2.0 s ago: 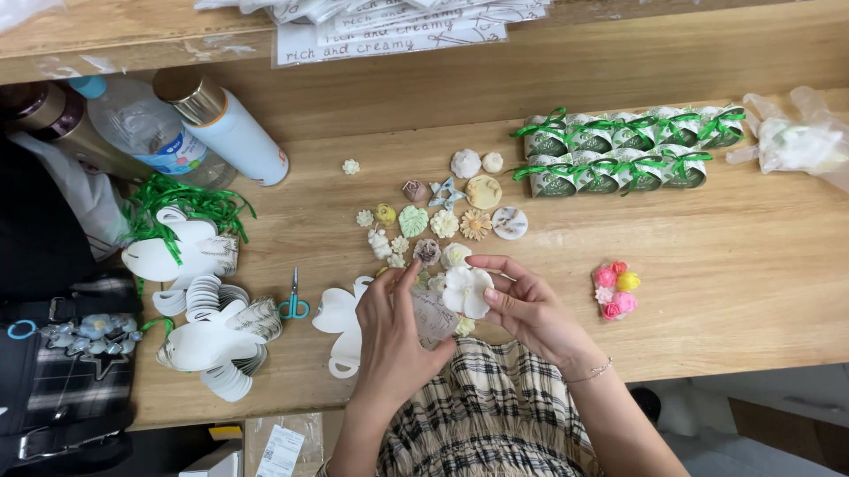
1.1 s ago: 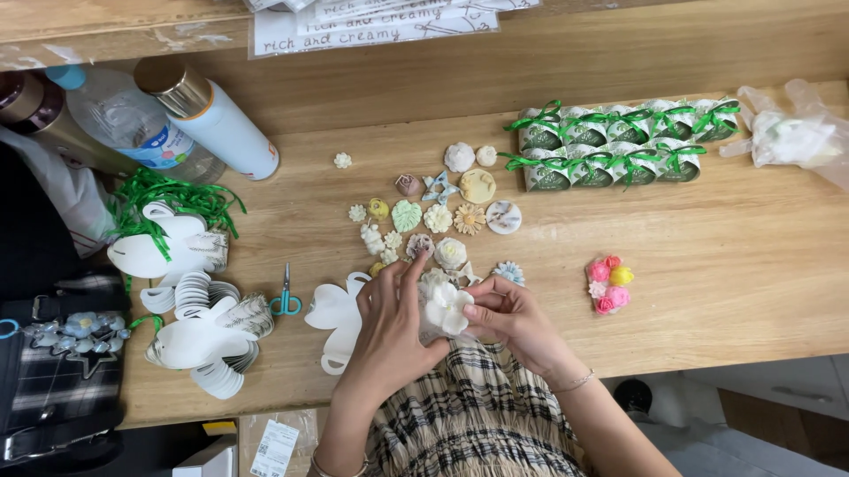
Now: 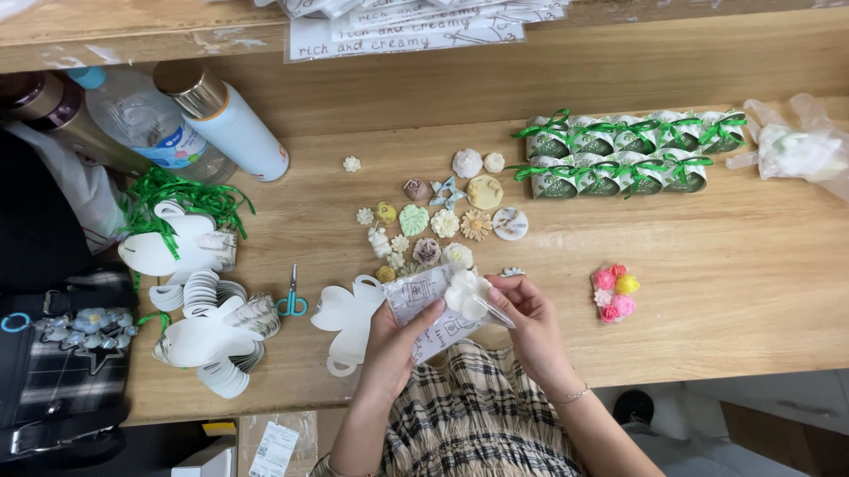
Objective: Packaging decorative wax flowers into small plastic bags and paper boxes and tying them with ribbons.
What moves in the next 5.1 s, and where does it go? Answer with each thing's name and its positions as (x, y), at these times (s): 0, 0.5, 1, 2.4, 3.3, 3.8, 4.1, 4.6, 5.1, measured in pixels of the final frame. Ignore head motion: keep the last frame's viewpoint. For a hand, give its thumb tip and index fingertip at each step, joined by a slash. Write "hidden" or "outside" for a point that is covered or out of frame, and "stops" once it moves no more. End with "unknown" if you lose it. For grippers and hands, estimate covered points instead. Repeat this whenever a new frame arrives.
white wax flower: (467, 294) (460, 304) (465, 306) (467, 299) (452, 288) (485, 309) (488, 297) (485, 291) (466, 294)
small printed plastic bag: (438, 309) (436, 305) (443, 309) (466, 303) (449, 283) (486, 301) (488, 292) (485, 288) (469, 290)
left hand: (436, 307)/(435, 286) (439, 303)/(426, 281) (453, 316)/(432, 278) (456, 316)/(463, 291) (431, 285)/(434, 258) (458, 294)/(457, 286) (457, 289)/(450, 287) (458, 295)/(443, 269) (450, 282)/(436, 285)
right hand: (496, 294)/(488, 282) (488, 310)/(477, 285) (476, 312)/(475, 277) (486, 313)/(480, 298) (505, 282)/(493, 272) (528, 287)/(523, 278) (532, 282)/(549, 243) (529, 280)/(521, 274) (498, 278)/(492, 275)

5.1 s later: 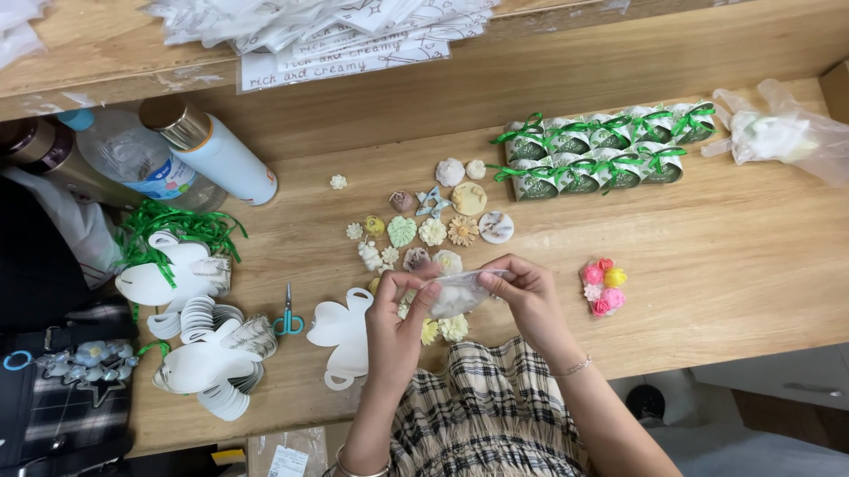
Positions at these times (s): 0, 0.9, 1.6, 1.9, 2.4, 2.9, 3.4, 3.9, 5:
white wax flower: (454, 297) (470, 311) (459, 360) (418, 377) (387, 358) (362, 373) (332, 390) (345, 389) (354, 393)
small printed plastic bag: (456, 293) (469, 300) (457, 360) (416, 377) (385, 364) (357, 330) (335, 389) (346, 385) (354, 390)
green and white folding paper box: (344, 334) (344, 334) (344, 334) (344, 334) (344, 334) (331, 362) (264, 357) stops
left hand: (435, 286)/(422, 290) (484, 328)/(462, 273) (466, 370)/(438, 340) (424, 385)/(403, 370) (348, 399)/(342, 380) (330, 364)/(308, 312) (305, 367)/(310, 352) (315, 383)/(314, 364) (324, 380)/(326, 374)
right hand: (485, 279)/(480, 276) (492, 273)/(490, 256) (476, 335)/(462, 341) (446, 375)/(434, 359) (407, 348)/(397, 348) (357, 340)/(367, 337) (339, 364)/(336, 360) (343, 362)/(339, 361) (347, 371)/(347, 370)

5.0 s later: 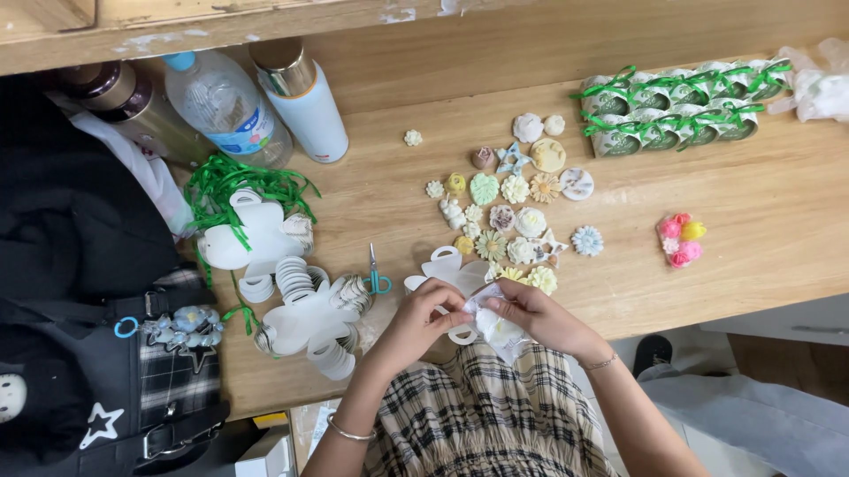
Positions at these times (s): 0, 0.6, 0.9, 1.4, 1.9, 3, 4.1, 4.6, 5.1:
white wax flower: (496, 325) (494, 315) (487, 313) (471, 314) (476, 313) hidden hidden hidden hidden
small printed plastic bag: (496, 322) (492, 315) (485, 312) (469, 312) (474, 309) (443, 291) (455, 279) hidden hidden
green and white folding paper box: (452, 281) (452, 281) (452, 281) (452, 281) (452, 281) (430, 282) (449, 272) (427, 274) (384, 261)
left hand: (467, 313)/(462, 309) (465, 308)/(455, 305) (462, 308)/(453, 291) (459, 314)/(444, 291) (464, 316)/(443, 284) (427, 290)/(397, 258) (441, 282)/(438, 259) (425, 280)/(425, 257) (382, 271)/(366, 239)
right hand: (488, 304)/(479, 306) (495, 344)/(476, 304) (484, 336)/(468, 296) (480, 298)/(472, 289) (490, 296)/(482, 292) (441, 276)/(453, 267) (469, 309)/(461, 296) (452, 283)/(444, 278) (417, 242)/(412, 237)

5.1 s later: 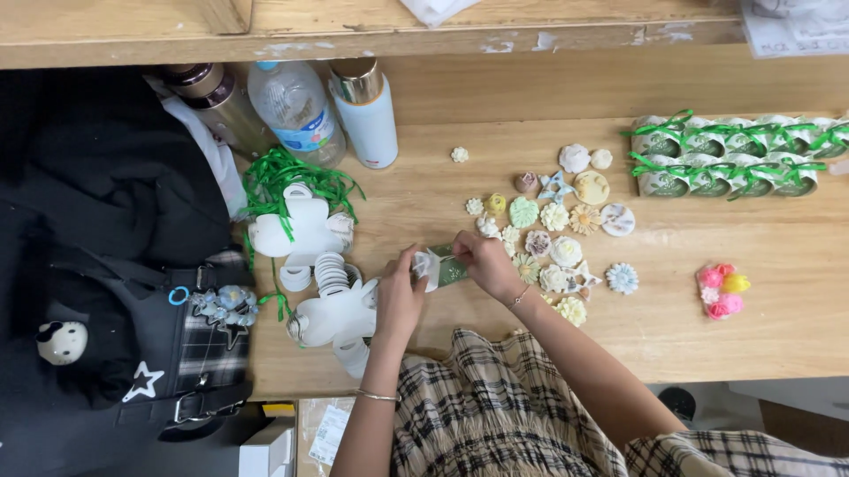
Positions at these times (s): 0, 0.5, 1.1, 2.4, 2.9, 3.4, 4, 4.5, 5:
left hand: (425, 279)/(414, 246) (448, 268)/(443, 249) (456, 269)/(449, 253) (452, 262)/(445, 258) (452, 261)/(447, 257) (456, 278)/(428, 243) (290, 177)/(278, 158) (291, 192)/(283, 186) (316, 212)/(309, 208)
right hand: (462, 255)/(459, 250) (463, 256)/(457, 240) (471, 262)/(464, 246) (467, 256)/(463, 247) (460, 264)/(455, 252) (455, 265)/(449, 259) (452, 263)/(450, 253) (458, 260)/(458, 248) (443, 262)/(443, 228)

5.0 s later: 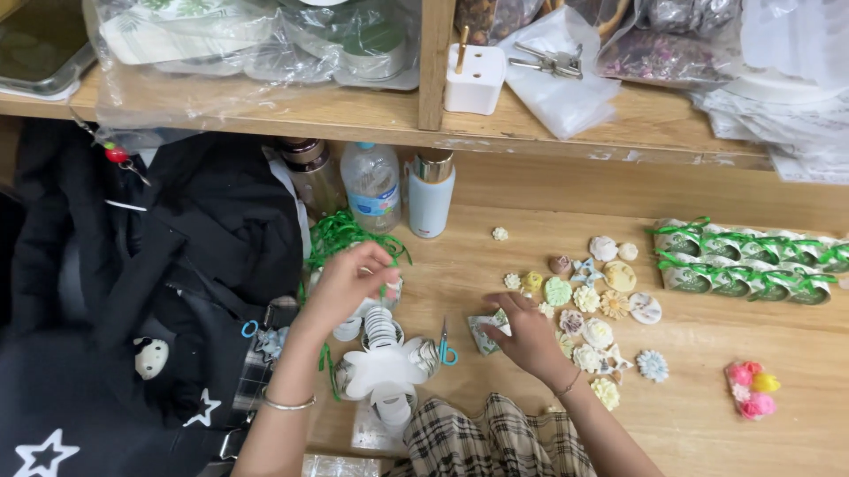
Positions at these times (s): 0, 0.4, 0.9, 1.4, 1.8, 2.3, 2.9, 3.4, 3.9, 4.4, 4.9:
green and white folding paper box: (487, 333) (493, 335) (493, 335) (493, 335) (495, 333) (498, 323) stops
green ribbon: (377, 278) (441, 335) (509, 394) (500, 400) (492, 389) (498, 377) (494, 349) (495, 324) (507, 315) (505, 302) (496, 305)
left hand: (394, 272)/(386, 269) (501, 423)/(511, 412) (491, 382)/(489, 382) (505, 375)/(501, 366) (478, 324)/(479, 319) (490, 326)/(488, 318) (479, 307)/(473, 307) (447, 275)/(446, 280) (492, 293)/(492, 280) (507, 285)/(502, 269) (512, 279)/(504, 266)
right hand: (489, 332)/(491, 300) (495, 425)/(501, 426) (532, 392)/(531, 398) (503, 383)/(494, 379) (518, 355)/(510, 353) (501, 340)/(494, 337) (504, 338)/(497, 338) (537, 352)/(525, 349) (540, 318)/(514, 306) (515, 294)/(503, 293) (502, 304)/(494, 301)

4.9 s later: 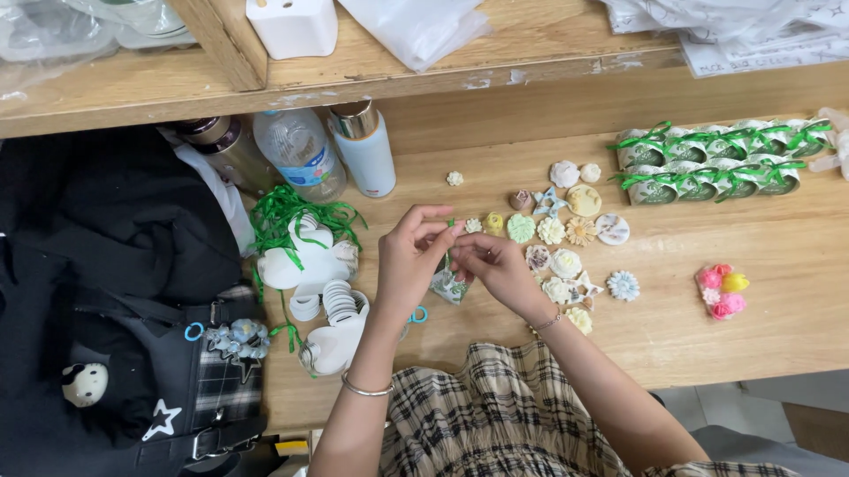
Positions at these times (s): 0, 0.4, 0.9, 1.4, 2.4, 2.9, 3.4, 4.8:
green and white folding paper box: (448, 284) (448, 284) (448, 284) (448, 284) (448, 284) (448, 284) (448, 284) (445, 260)
green ribbon: (450, 256) (455, 245) (459, 255) (459, 259) (460, 286) (448, 307) (449, 289) (450, 267)
left hand: (459, 228)/(450, 213) (456, 255)/(451, 221) (457, 269)/(458, 257) (451, 273)/(450, 263) (452, 279)/(444, 266) (421, 304)/(418, 291) (371, 299)/(378, 286) (430, 276)/(423, 256)
right hand: (459, 252)/(451, 250) (459, 254)/(453, 259) (463, 260)/(454, 265) (462, 260)/(458, 265) (468, 289)/(458, 278) (470, 311)/(467, 304) (514, 276)/(516, 272) (475, 278)/(478, 265)

